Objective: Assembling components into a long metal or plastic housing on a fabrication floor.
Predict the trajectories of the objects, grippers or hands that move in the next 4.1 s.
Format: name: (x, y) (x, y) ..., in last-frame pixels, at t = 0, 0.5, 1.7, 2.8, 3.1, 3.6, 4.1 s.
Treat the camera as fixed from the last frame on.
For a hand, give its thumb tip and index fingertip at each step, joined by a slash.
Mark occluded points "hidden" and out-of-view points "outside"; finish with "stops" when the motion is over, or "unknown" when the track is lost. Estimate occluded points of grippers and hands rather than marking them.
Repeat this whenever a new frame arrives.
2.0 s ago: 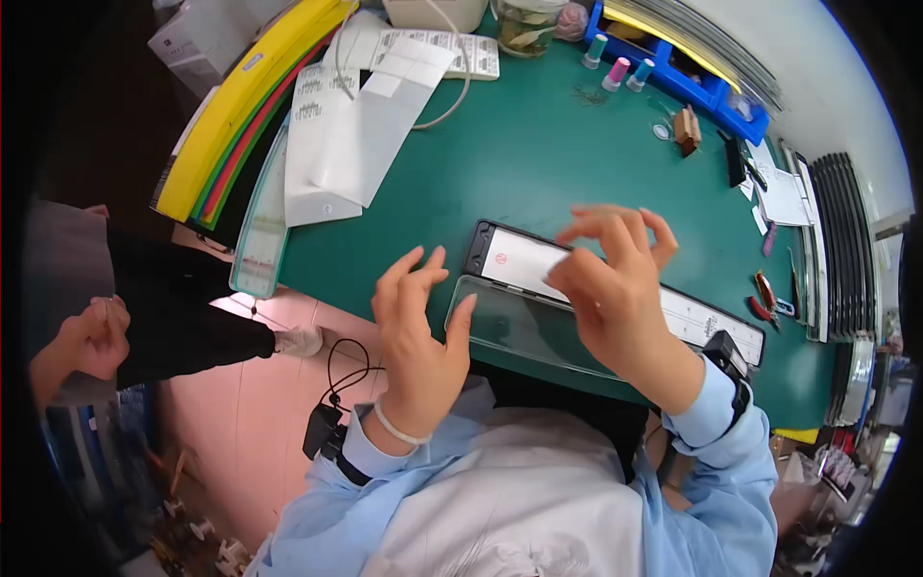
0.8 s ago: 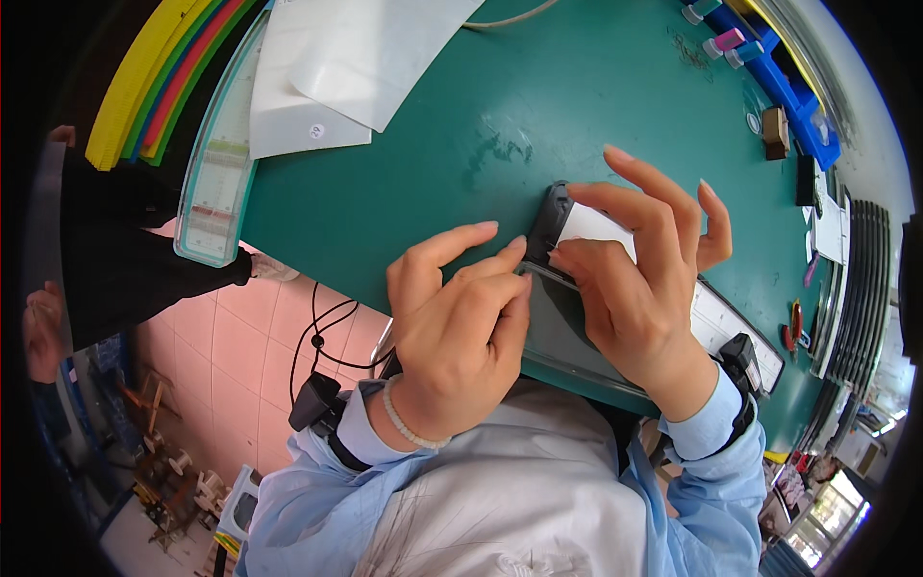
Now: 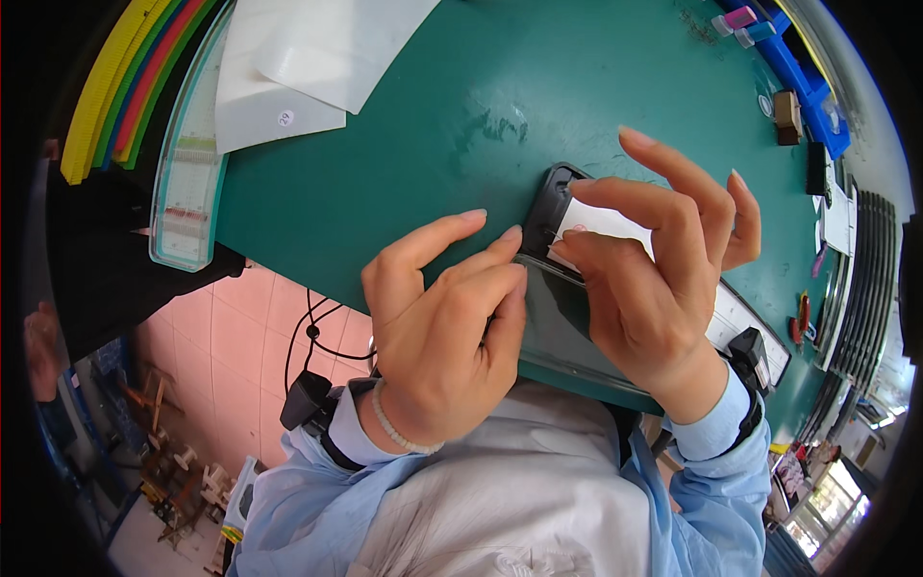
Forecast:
left hand: (503, 279)/(512, 268) (504, 279)/(513, 267) (478, 272)/(528, 236) (355, 216)/(412, 166) (350, 212)/(404, 165) stops
right hand: (578, 246)/(595, 259) (581, 255)/(588, 262) (702, 287)/(717, 247) (761, 276)/(770, 275) (768, 350)/(780, 354) (747, 350)/(762, 344) (771, 205)/(778, 204)

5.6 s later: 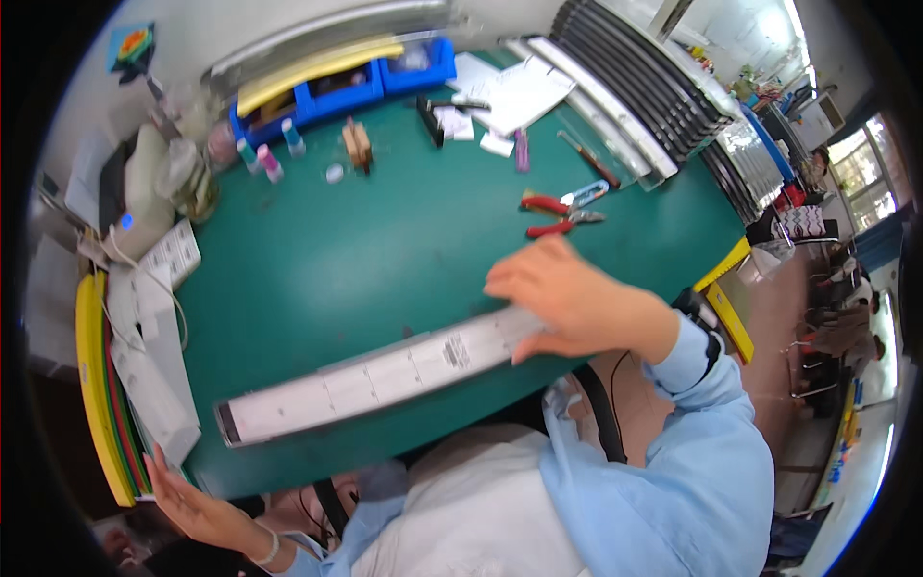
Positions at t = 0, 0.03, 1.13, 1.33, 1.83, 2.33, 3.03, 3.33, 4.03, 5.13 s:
long teal case with clear lid: hidden hidden hidden hidden hidden (622, 113) (575, 100) (588, 100) (593, 115) (447, 341)
second long black case with white insert and clear lid: (588, 113) (588, 113) (588, 113) (588, 113) (588, 113) (610, 97) (575, 106) (583, 107) (577, 106) (590, 109)
left hand: (165, 470)/(143, 452) (168, 471)/(147, 452) (273, 416)/(271, 396) (273, 398)/(272, 367) (623, 213)/(655, 150) (614, 144)/(630, 118) (583, 176)/(598, 135) (580, 177)/(603, 139) (574, 177)/(598, 139) (416, 414)/(398, 357)
right hand: (523, 347)/(507, 293) (518, 361)/(494, 305) (657, 146)/(674, 155) (671, 162)/(666, 179) (650, 154)/(640, 159) (673, 146)/(656, 146) (614, 153)/(632, 151) (618, 146)/(619, 139) (631, 187)/(636, 171) (547, 348)/(531, 302)

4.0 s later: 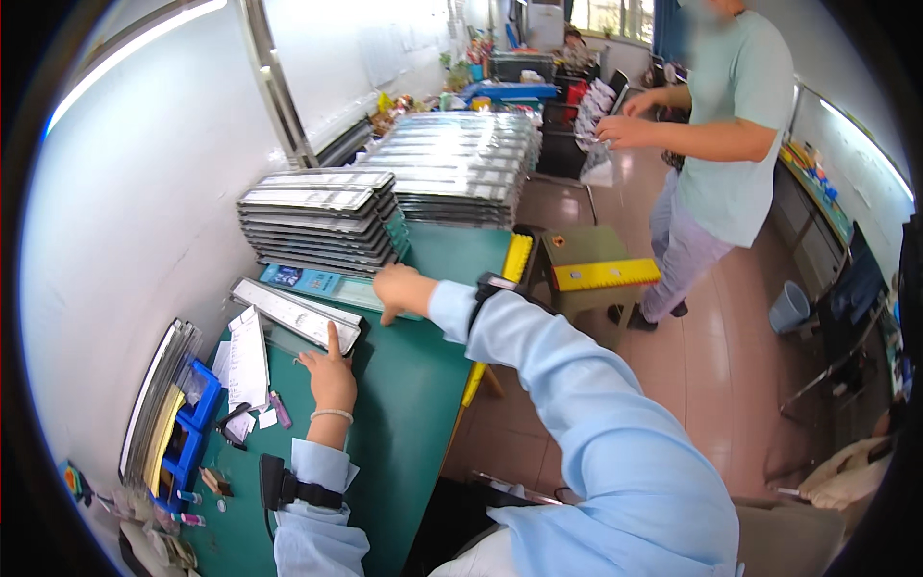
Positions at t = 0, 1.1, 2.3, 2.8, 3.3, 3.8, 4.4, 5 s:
long teal case with clear lid: (329, 286) (357, 553) (348, 555) (339, 565) (341, 572) (348, 556) stops
yellow and red foam boards: (606, 273) (606, 273) (606, 273) (606, 273) (609, 267) (660, 304) (778, 260) hidden
left hand: (346, 361)/(331, 319) outside outside outside outside outside outside outside
right hand: (392, 317)/(388, 296) (401, 525)/(357, 512) (633, 315)/(631, 317) (670, 305)/(677, 291) (668, 289)/(664, 275) (729, 302)/(725, 300) (821, 239)/(814, 235) outside

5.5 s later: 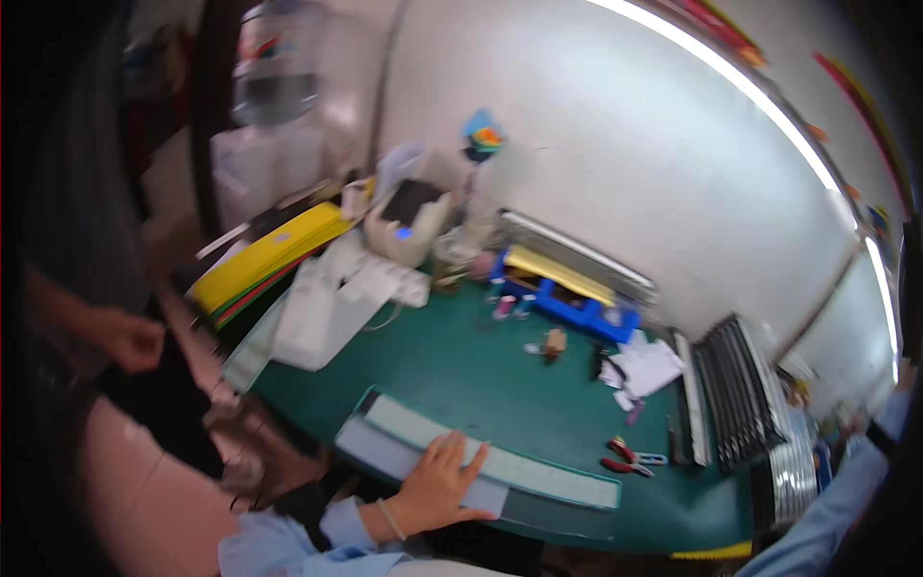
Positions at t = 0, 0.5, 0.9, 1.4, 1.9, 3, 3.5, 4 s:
yellow and red foam boards: hidden (855, 137) (732, 265) (713, 224) (709, 226) (847, 198) (891, 190) (846, 119)
left hand: (495, 516)/(484, 447) (491, 486)/(484, 426) (640, 202)/(638, 217) (721, 255)/(671, 182) (689, 218)/(669, 189) unknown

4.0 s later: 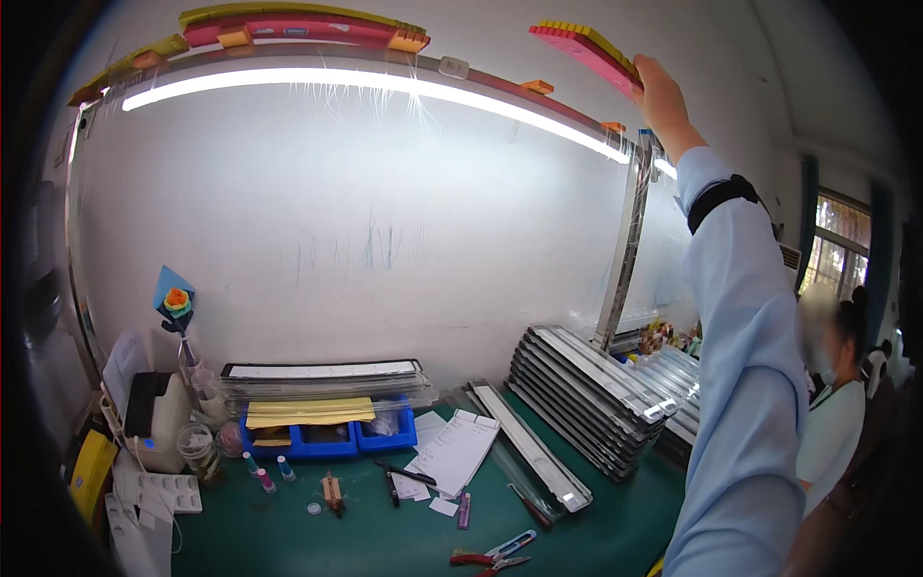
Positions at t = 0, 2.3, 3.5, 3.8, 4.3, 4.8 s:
right hand: (629, 82)/(630, 65) outside outside outside outside outside

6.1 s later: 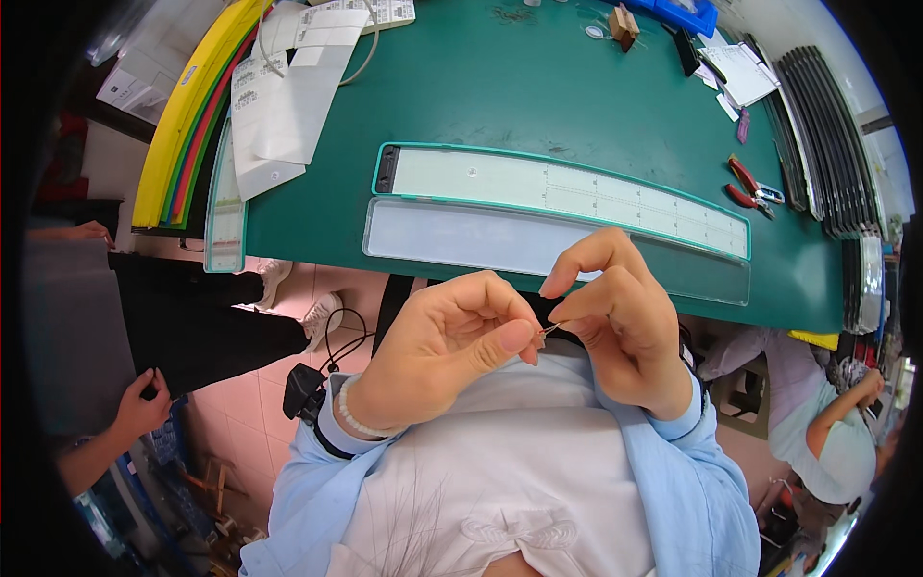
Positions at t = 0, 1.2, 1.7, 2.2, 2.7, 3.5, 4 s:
thin fishing line with small hooks: (548, 329) (580, 305) (618, 278) (594, 243) (612, 203) (594, 168) (607, 27)
left hand: (524, 329)/(531, 331) (553, 307)/(551, 304) (615, 280)/(613, 284) (601, 237)/(596, 244) (587, 213)/(595, 219) (584, 244)/(586, 249) (555, 265)/(549, 269)
right hand: (580, 320)/(567, 321) (589, 303)/(595, 304) (668, 34)/(672, 46) (620, 32)/(631, 43) (615, 195)/(624, 192) (641, 11)/(642, 17) (616, 15)/(631, 21)

